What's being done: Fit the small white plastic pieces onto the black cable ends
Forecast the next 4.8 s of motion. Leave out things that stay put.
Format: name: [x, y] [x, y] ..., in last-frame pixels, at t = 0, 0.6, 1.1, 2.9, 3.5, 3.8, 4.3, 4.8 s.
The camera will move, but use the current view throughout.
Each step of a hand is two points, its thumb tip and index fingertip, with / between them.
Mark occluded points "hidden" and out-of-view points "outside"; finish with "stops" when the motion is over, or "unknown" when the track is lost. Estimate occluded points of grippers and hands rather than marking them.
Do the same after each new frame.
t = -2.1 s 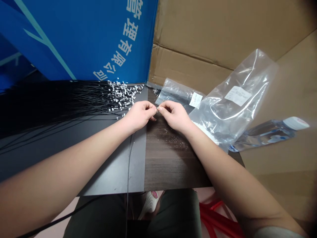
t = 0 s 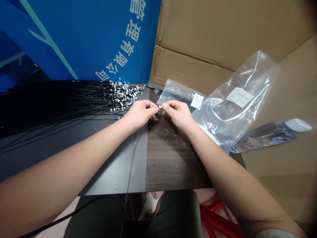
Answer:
thin black cable: [132, 162] [133, 163] [134, 161] hidden hidden hidden [185, 49] [163, 134]
right hand: [162, 105]/[162, 109] [159, 107]/[161, 109] [158, 106]/[160, 109] [175, 119]/[174, 118] [158, 93]/[159, 94] [159, 90]/[158, 92] outside/[208, 3] [175, 79]/[173, 85]

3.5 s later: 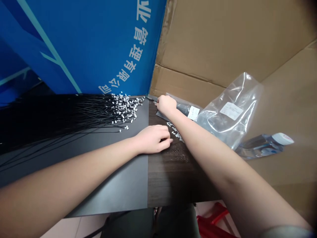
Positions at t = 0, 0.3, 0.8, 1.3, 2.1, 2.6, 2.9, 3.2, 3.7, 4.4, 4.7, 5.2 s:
thin black cable: hidden hidden [184, 75] [165, 147] [158, 169] [153, 171] [154, 173] [154, 173] [154, 173] [154, 171] [153, 168] [151, 167]
left hand: [172, 141]/[164, 145] [172, 140]/[165, 144] [171, 133]/[165, 138] [162, 116]/[160, 124] [166, 128]/[162, 133] [168, 128]/[162, 133] [168, 128]/[162, 134] [167, 128]/[162, 134] [167, 128]/[162, 133] [167, 125]/[161, 128] [167, 125]/[164, 128] [168, 127]/[165, 129]
right hand: [158, 105]/[158, 105] [158, 102]/[158, 103] [208, 38]/[202, 44] [175, 97]/[173, 102] [160, 117]/[159, 118] [161, 116]/[160, 118] [162, 115]/[160, 117] [162, 114]/[160, 117] [161, 115]/[160, 119] [163, 115]/[162, 116] [164, 113]/[160, 114] [166, 113]/[164, 115]

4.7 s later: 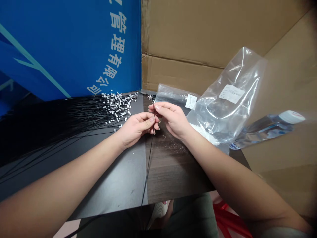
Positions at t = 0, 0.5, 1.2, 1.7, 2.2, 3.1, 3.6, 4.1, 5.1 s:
thin black cable: [149, 165] [146, 165] [145, 163] [148, 163] [153, 168] [167, 173] [157, 161] [157, 164] [155, 157]
left hand: [159, 120]/[158, 123] [161, 121]/[159, 123] [160, 120]/[160, 124] [164, 123]/[159, 126] [167, 127]/[166, 131] [181, 213]/[179, 225] [158, 228]/[154, 231] unknown
right hand: [155, 106]/[151, 108] [156, 106]/[155, 108] [156, 109]/[155, 109] [157, 104]/[159, 107] [158, 102]/[162, 109] [164, 101]/[169, 106] [165, 100]/[171, 105] [162, 103]/[166, 107] [157, 107]/[160, 110]

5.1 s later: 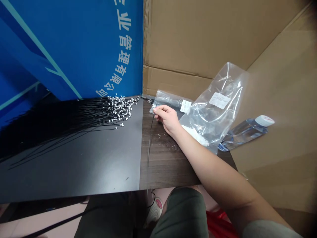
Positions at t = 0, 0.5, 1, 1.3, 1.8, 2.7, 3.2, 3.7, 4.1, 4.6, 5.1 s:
thin black cable: [149, 152] [147, 160] [148, 153] [147, 152] [148, 152] [148, 152] [168, 150] [169, 154] [170, 154] [168, 153] [165, 159]
right hand: [153, 109]/[156, 112] [150, 110]/[152, 113] [150, 109]/[151, 112] [151, 109]/[152, 112] [150, 109]/[150, 110] [149, 108]/[151, 111] [181, 95]/[182, 99] [174, 99]/[174, 102] [173, 98]/[174, 101] [170, 98]/[171, 102] [160, 105]/[162, 107]

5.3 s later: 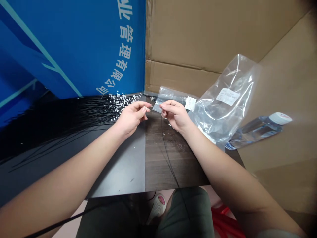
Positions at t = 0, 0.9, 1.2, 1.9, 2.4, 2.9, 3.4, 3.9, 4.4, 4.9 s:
left hand: [149, 110]/[149, 108] [150, 112]/[148, 112] [151, 112]/[147, 112] [152, 113]/[149, 115] stops
right hand: [161, 106]/[163, 108] [151, 112]/[154, 114] [150, 113]/[151, 115] [153, 115]/[153, 117] [152, 114]/[153, 117] [152, 113]/[152, 115] [152, 114]/[152, 117] [151, 112]/[154, 115] [146, 117]/[150, 120] [146, 116]/[150, 120]

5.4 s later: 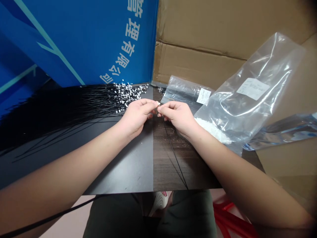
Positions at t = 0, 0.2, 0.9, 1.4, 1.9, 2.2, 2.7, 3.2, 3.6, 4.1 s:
right hand: [157, 109]/[160, 113] [157, 110]/[160, 114] [158, 110]/[159, 114] [158, 110]/[160, 114] [157, 109]/[159, 113] [156, 109]/[158, 113] [157, 111]/[159, 114] [157, 111]/[159, 115] [161, 107]/[157, 105] [161, 109]/[158, 112]

